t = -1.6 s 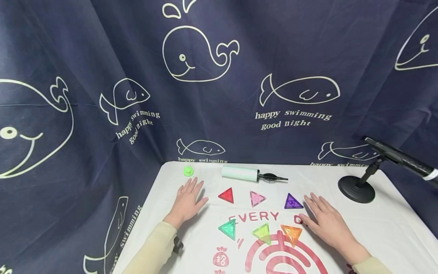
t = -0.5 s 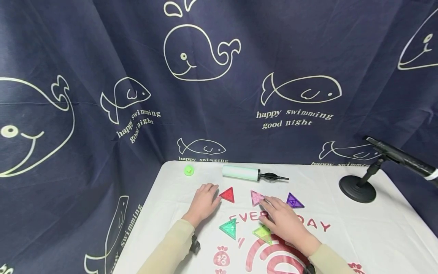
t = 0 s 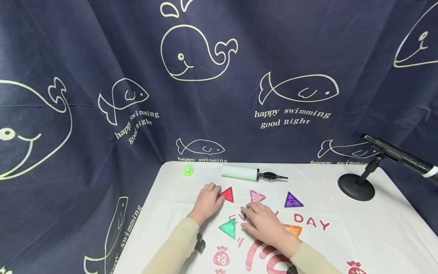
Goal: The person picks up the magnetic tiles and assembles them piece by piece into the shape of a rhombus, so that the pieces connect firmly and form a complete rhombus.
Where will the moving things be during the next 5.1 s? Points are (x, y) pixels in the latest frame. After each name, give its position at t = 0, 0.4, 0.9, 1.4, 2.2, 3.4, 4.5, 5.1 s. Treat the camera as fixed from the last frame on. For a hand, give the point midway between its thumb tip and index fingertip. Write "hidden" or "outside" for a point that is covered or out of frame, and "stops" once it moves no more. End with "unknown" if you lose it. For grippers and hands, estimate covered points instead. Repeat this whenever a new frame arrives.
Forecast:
teal green triangular magnetic tile: (229, 228) (229, 228) (228, 227) (228, 227) (228, 228) (228, 219) (227, 210) (227, 205)
right hand: (246, 217) (237, 223) (232, 228) (233, 228) (233, 231) (234, 224) (233, 214) (234, 209)

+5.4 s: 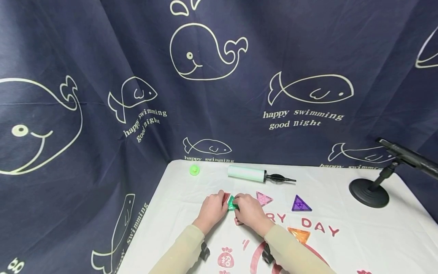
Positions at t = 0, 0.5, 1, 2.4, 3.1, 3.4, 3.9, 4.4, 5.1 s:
right hand: (239, 208) (237, 207) (237, 206) (270, 200) stops

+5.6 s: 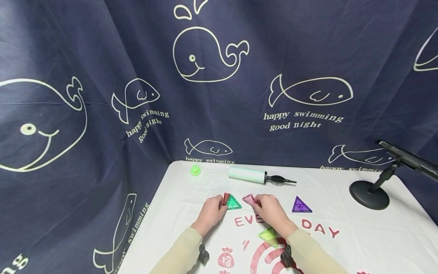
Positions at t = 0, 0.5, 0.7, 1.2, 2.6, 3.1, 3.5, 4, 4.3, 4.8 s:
pink triangular magnetic tile: (248, 199) (242, 198) (240, 198) (238, 197) stops
left hand: (229, 207) (229, 207) (229, 207) (229, 207) (231, 207) (231, 208) (231, 208) (231, 208) (242, 214) (266, 230)
right hand: (258, 205) (250, 205) (248, 204) (246, 204) (243, 205) (243, 205) (242, 205) (248, 205) (264, 205) (292, 204)

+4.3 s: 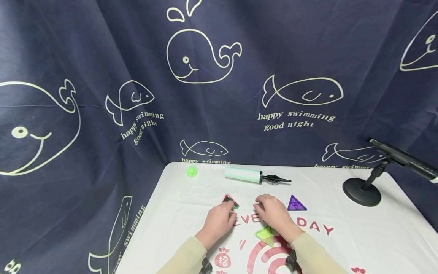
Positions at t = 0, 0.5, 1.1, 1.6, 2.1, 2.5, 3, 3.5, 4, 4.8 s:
lime green triangular magnetic tile: (266, 235) (266, 235) (266, 234) (267, 234) (265, 232) (264, 228) (261, 223) (255, 214) (252, 209) (252, 208)
purple triangular magnetic tile: (296, 204) (295, 204) (295, 204) (294, 204) (293, 204) (289, 205) (282, 207) (275, 210) (267, 213) (260, 215)
left hand: (238, 214) (262, 229) (268, 239) (268, 238) (267, 235) (265, 230) (261, 224) (254, 217) stops
right hand: (259, 204) (288, 203) (302, 205) (302, 206) (301, 207) (296, 208) (288, 210) (281, 212) (274, 214) (266, 218)

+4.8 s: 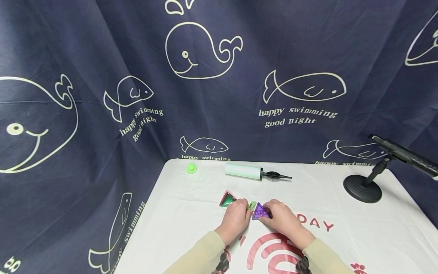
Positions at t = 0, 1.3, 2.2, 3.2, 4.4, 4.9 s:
right hand: (266, 215) (264, 217) (264, 216) (287, 221) (301, 235) (302, 235)

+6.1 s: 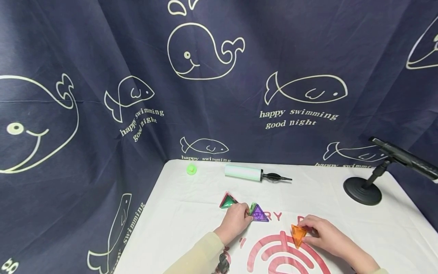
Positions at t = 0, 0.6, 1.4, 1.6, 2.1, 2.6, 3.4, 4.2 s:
orange triangular magnetic tile: (298, 234) (292, 225) (281, 210) (276, 209) (269, 208) (266, 207) (264, 208) (263, 209)
right hand: (304, 236) (301, 228) (291, 219) (286, 218) (278, 216) (276, 216) (274, 217) (271, 218)

